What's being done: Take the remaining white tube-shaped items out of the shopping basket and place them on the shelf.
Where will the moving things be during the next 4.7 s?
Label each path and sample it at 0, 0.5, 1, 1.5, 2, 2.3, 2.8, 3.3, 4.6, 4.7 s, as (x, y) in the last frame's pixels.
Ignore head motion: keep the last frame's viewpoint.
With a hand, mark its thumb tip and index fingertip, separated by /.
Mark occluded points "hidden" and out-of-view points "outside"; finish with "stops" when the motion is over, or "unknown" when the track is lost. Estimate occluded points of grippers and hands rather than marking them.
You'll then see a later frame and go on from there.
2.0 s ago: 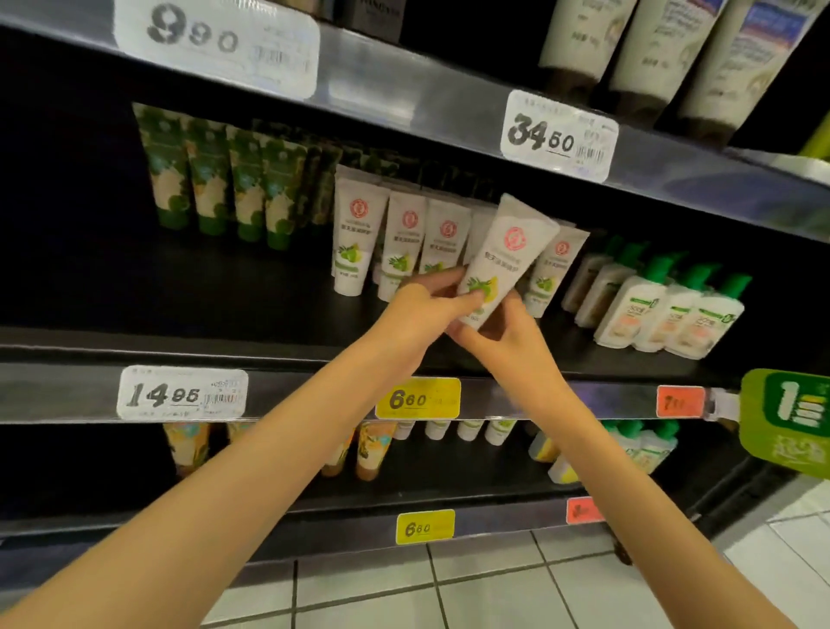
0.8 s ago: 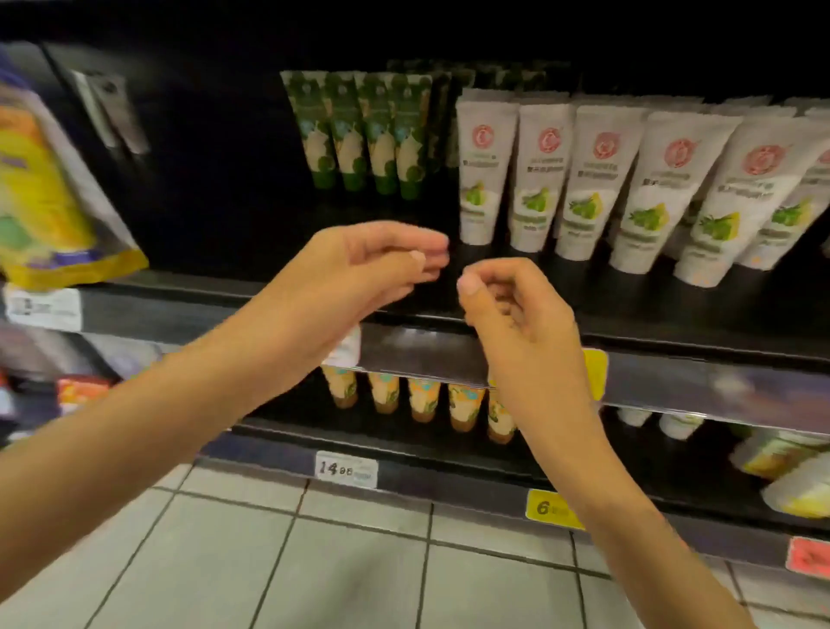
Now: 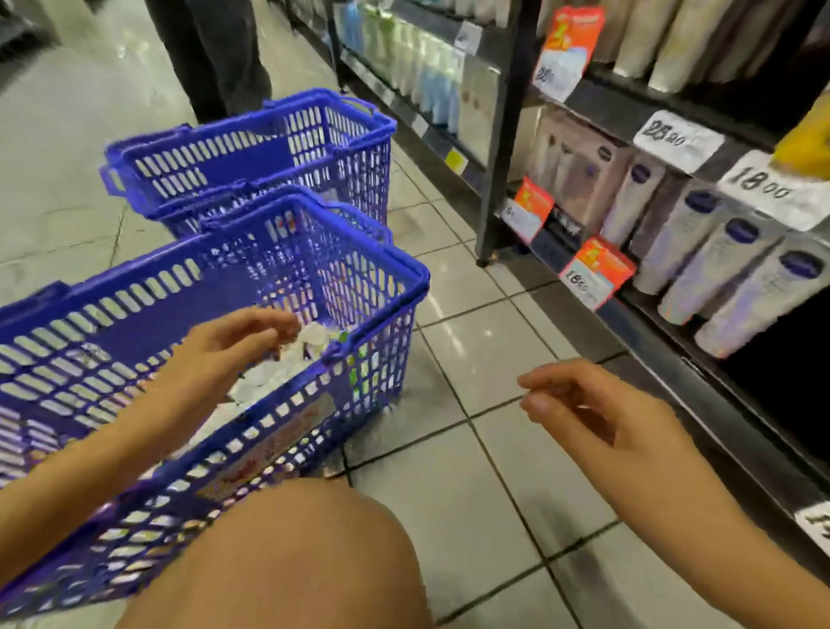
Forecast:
white hand cream tube: hidden hidden hidden (224, 355) (438, 158) outside hidden hidden hidden hidden
white hand cream tube: hidden hidden (201, 373) (214, 349) (480, 177) outside hidden hidden hidden hidden
left hand: (282, 337)/(300, 324) (189, 340)/(201, 324) (191, 383)/(197, 396) (228, 367)/(227, 368) (476, 196)/(507, 183) outside unknown
right hand: (522, 402)/(513, 397) (237, 307)/(226, 307) (256, 348)/(269, 352) (232, 357)/(243, 363) (506, 201)/(489, 216) outside unknown

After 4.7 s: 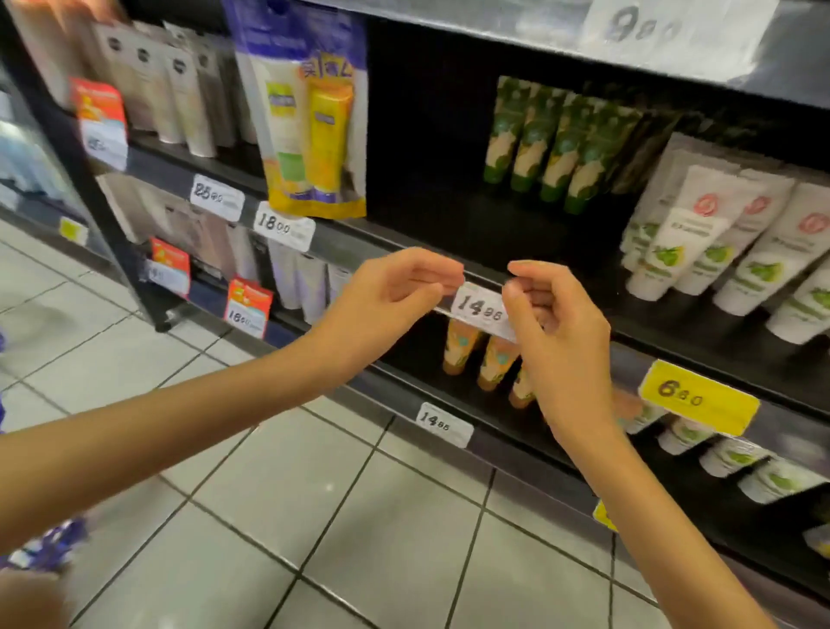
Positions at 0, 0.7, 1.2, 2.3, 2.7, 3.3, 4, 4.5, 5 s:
white hand cream tube: hidden hidden hidden outside (113, 274) (811, 311) (776, 257) stops
white hand cream tube: hidden hidden hidden outside (30, 286) (639, 273) (668, 291) outside (819, 280)
left hand: (447, 284)/(469, 268) outside outside outside (61, 308)/(98, 279) (642, 314)/(654, 282) (669, 326)/(670, 291) (718, 344)/(759, 327) (694, 352)/(729, 336)
right hand: (511, 283)/(506, 263) outside outside outside (100, 326)/(101, 300) (736, 359)/(742, 324) (767, 304)/(787, 287) (805, 335)/outside (801, 326)/(822, 313)

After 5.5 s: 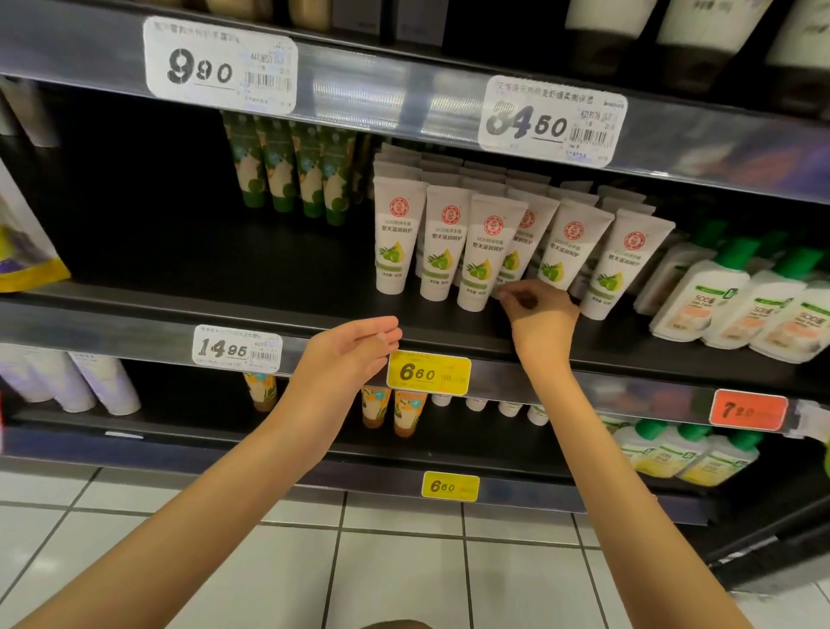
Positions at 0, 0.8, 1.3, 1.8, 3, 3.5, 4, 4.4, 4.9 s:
right hand: (509, 287)/(506, 288) (546, 287)/(563, 290) (592, 292)/(630, 289) (574, 289)/(600, 289) unknown

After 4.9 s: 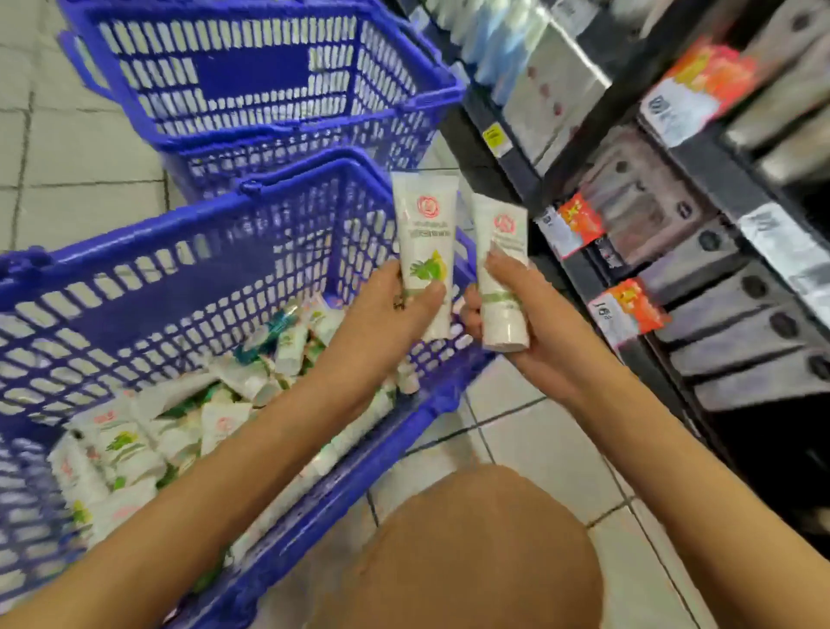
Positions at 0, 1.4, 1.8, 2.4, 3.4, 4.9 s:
white hand cream tube: (502, 270) outside outside stops
white hand cream tube: (427, 253) outside outside outside hidden hidden
left hand: (441, 282)/(442, 267) outside outside outside (682, 359)/(714, 342) (154, 321)/(182, 329)
right hand: (485, 256)/(475, 259) outside outside outside (802, 532)/(801, 511) (270, 354)/(297, 357)

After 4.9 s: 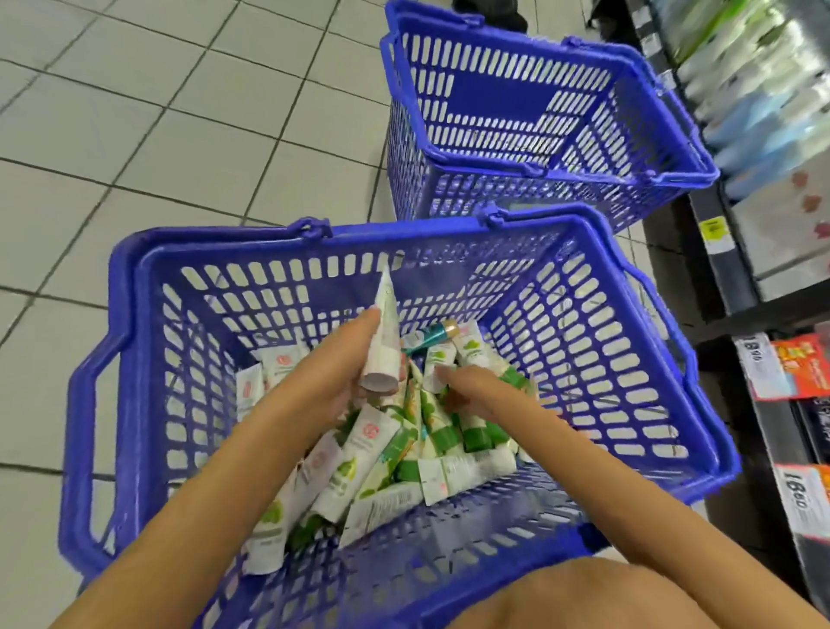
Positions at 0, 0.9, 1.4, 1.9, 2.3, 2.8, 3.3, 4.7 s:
white hand cream tube: (440, 363) outside hidden hidden hidden hidden hidden hidden
white hand cream tube: (384, 331) outside hidden hidden hidden hidden hidden hidden
left hand: (383, 310)/(399, 326) outside unknown
right hand: (431, 366)/(444, 376) outside unknown

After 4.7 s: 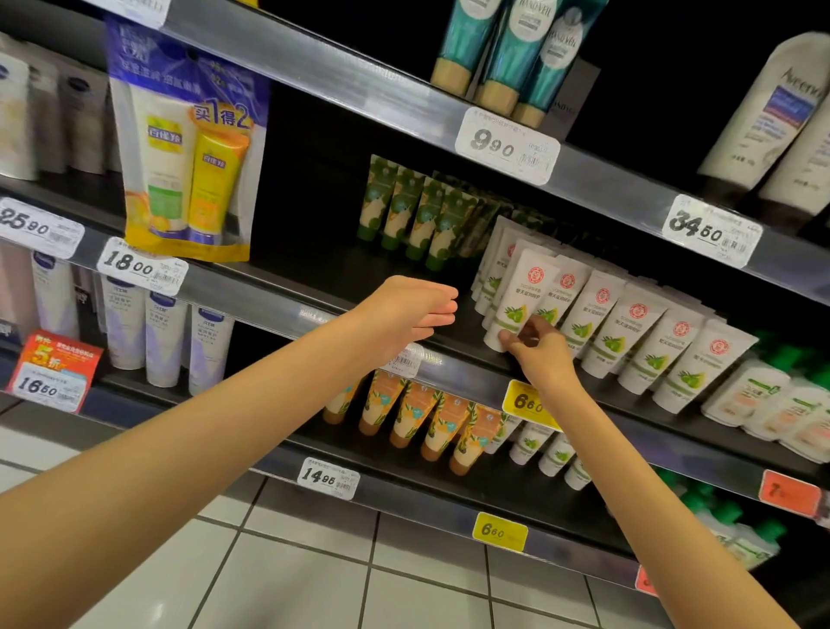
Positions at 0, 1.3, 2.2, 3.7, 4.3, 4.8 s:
white hand cream tube: hidden hidden hidden (447, 364) (582, 320) (565, 315)
white hand cream tube: hidden hidden hidden (366, 299) (501, 299) (504, 291)

